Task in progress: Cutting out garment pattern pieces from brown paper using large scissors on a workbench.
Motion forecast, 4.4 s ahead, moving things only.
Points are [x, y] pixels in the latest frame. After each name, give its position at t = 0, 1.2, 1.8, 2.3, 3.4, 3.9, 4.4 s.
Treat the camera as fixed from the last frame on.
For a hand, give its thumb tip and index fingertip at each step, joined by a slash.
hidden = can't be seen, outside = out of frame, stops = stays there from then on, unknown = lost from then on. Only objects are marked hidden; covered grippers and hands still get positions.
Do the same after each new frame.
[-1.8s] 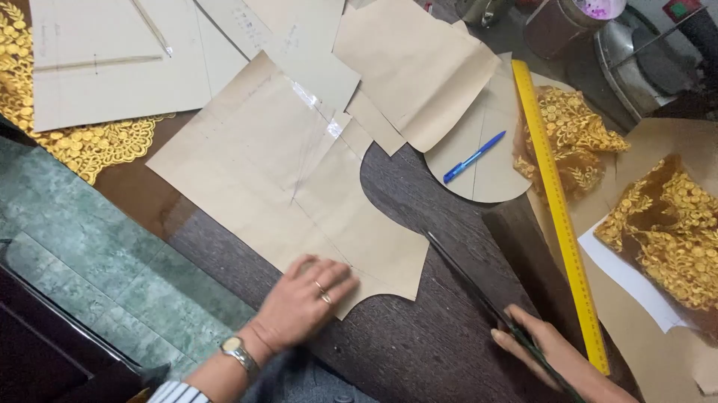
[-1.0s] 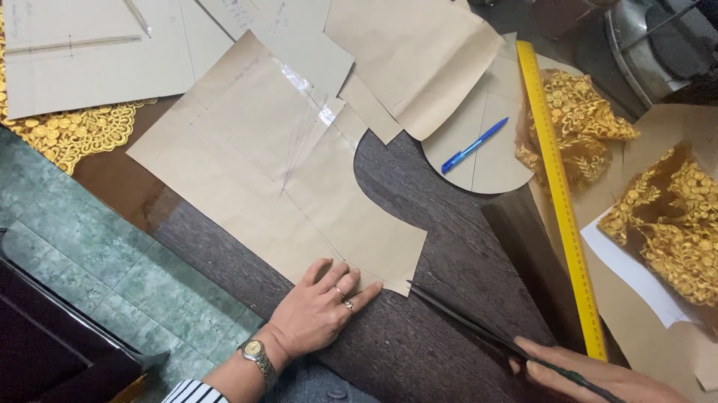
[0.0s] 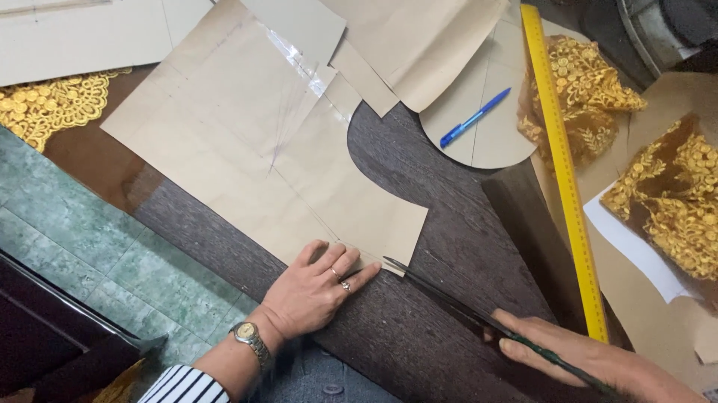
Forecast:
large black scissors with green handles: [496, 327] [507, 336] [505, 331] [508, 327] stops
left hand: [347, 286]/[378, 264] [358, 307]/[380, 266] stops
right hand: [509, 351]/[491, 315] [514, 358]/[500, 321] [513, 350]/[492, 331] [516, 349]/[504, 318] [511, 350]/[506, 316] stops

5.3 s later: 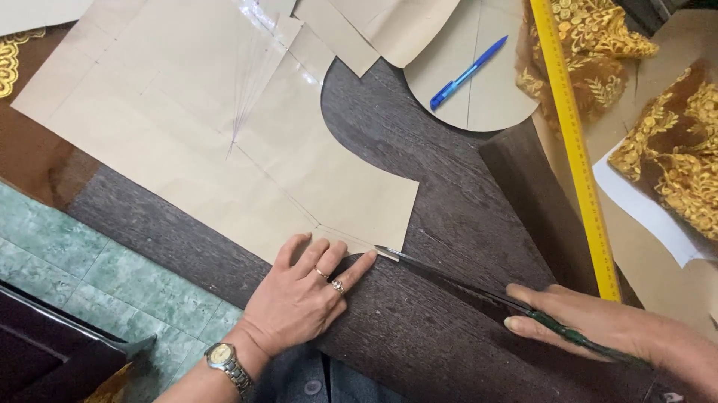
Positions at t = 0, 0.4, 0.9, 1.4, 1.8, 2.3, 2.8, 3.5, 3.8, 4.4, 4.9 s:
large black scissors with green handles: [512, 302] [503, 302] [504, 302] [502, 302] [502, 303] [502, 303] [504, 306] [497, 299] stops
right hand: [514, 326]/[503, 293] [504, 328]/[519, 329] [503, 328]/[507, 327] [502, 326]/[527, 332] [502, 328]/[518, 332] [500, 326]/[518, 333] [501, 329]/[525, 335] [492, 322]/[511, 332] [488, 318]/[515, 327] stops

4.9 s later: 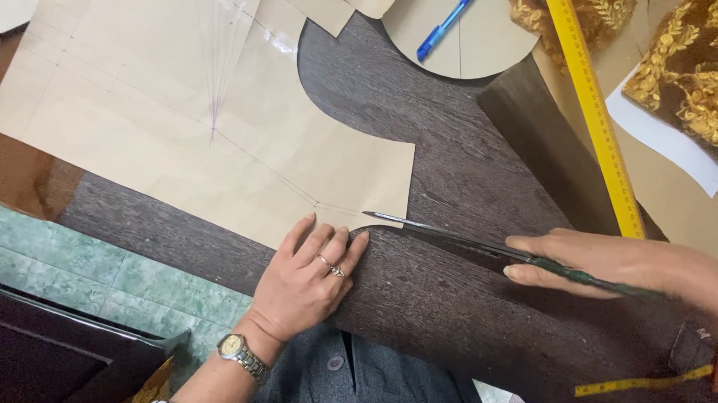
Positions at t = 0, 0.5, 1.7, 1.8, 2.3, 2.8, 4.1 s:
large black scissors with green handles: [509, 253] [501, 248] [487, 250] [486, 249] [483, 249] [483, 248] [471, 245]
left hand: [353, 268]/[366, 235] [353, 266]/[365, 236] [344, 270]/[357, 241] [302, 238]/[313, 212] [290, 224]/[299, 199] stops
right hand: [507, 277]/[538, 280] [498, 272]/[523, 274] [480, 272]/[519, 275] [481, 271]/[516, 277] [480, 272]/[510, 274] [479, 271]/[514, 269] [466, 267]/[499, 269]

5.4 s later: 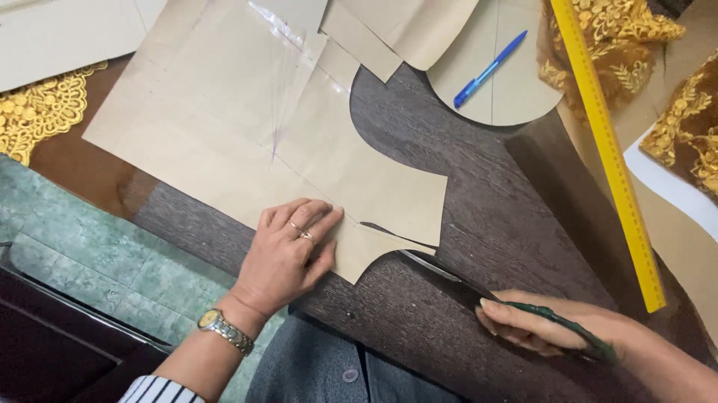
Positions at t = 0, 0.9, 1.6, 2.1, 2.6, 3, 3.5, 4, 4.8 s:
large black scissors with green handles: [485, 294] [498, 284] [487, 285] [477, 278] [467, 275] [481, 277] [482, 278] [487, 271] [507, 262]
brown paper bodice pattern with taped dart: [273, 150] [270, 157] [271, 157] [268, 158] [270, 159] [271, 158] [272, 159] [271, 160] [283, 162]
left hand: [336, 242]/[341, 210] [327, 233]/[323, 208] [329, 236]/[323, 207] [328, 235]/[322, 206] [328, 235]/[322, 206] [330, 236]/[324, 207] [329, 236]/[323, 207] [317, 232]/[324, 208] [319, 233]/[318, 209]
right hand: [479, 304]/[500, 336] [493, 297]/[509, 325] [487, 300]/[473, 305] [516, 321]/[471, 293] [530, 356]/[468, 293] [477, 295]/[451, 276] [480, 300]/[468, 277] [477, 286]/[478, 302] [501, 282]/[492, 285]

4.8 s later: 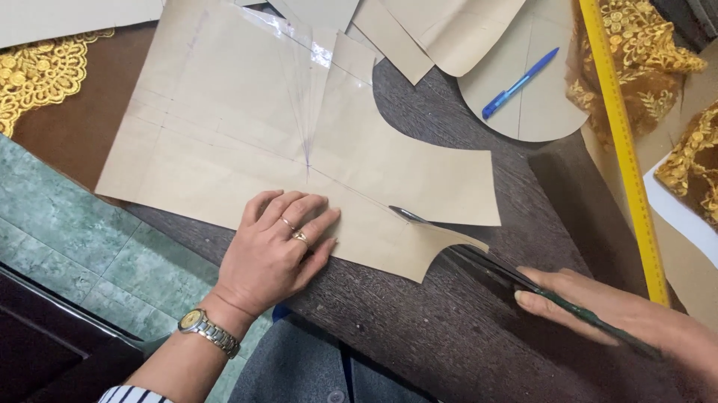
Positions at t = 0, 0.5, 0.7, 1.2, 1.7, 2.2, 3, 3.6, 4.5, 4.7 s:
large black scissors with green handles: [523, 281] [524, 285] [523, 284] [521, 281] [520, 281] [520, 280] [514, 280] [501, 270] [494, 266] [496, 266]
right hand: [517, 302]/[504, 303] [527, 306]/[508, 275] [524, 305]/[506, 273] [516, 302]/[507, 295] [521, 303]/[505, 275] [515, 301]/[506, 281] [517, 302]/[503, 269] [502, 293]/[480, 262] [483, 284]/[504, 298] [484, 285]/[509, 294]

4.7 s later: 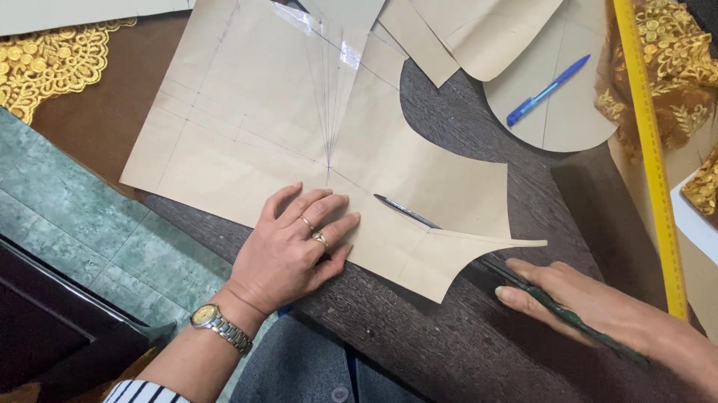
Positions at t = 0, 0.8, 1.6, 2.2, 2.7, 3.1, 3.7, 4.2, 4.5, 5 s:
large black scissors with green handles: [510, 276] [491, 266] [488, 263] [485, 255] [479, 255] [479, 256] [463, 248] [461, 248] [459, 248] [527, 282]
left hand: [352, 242]/[357, 217] [350, 247]/[343, 218] [338, 224]/[328, 216] [340, 227]/[328, 217] [339, 227]/[329, 217] [339, 227]/[327, 217] [338, 228]/[328, 216] [338, 228]/[328, 214] [338, 228]/[326, 216] [337, 234]/[329, 219]
right hand: [498, 295]/[522, 306] [479, 281]/[499, 297] [482, 279]/[457, 272] [486, 274]/[494, 297] [474, 275]/[458, 251] [469, 275]/[464, 263] [457, 267]/[444, 265] [454, 264]/[456, 279] [444, 262]/[424, 268] [519, 304]/[544, 318]

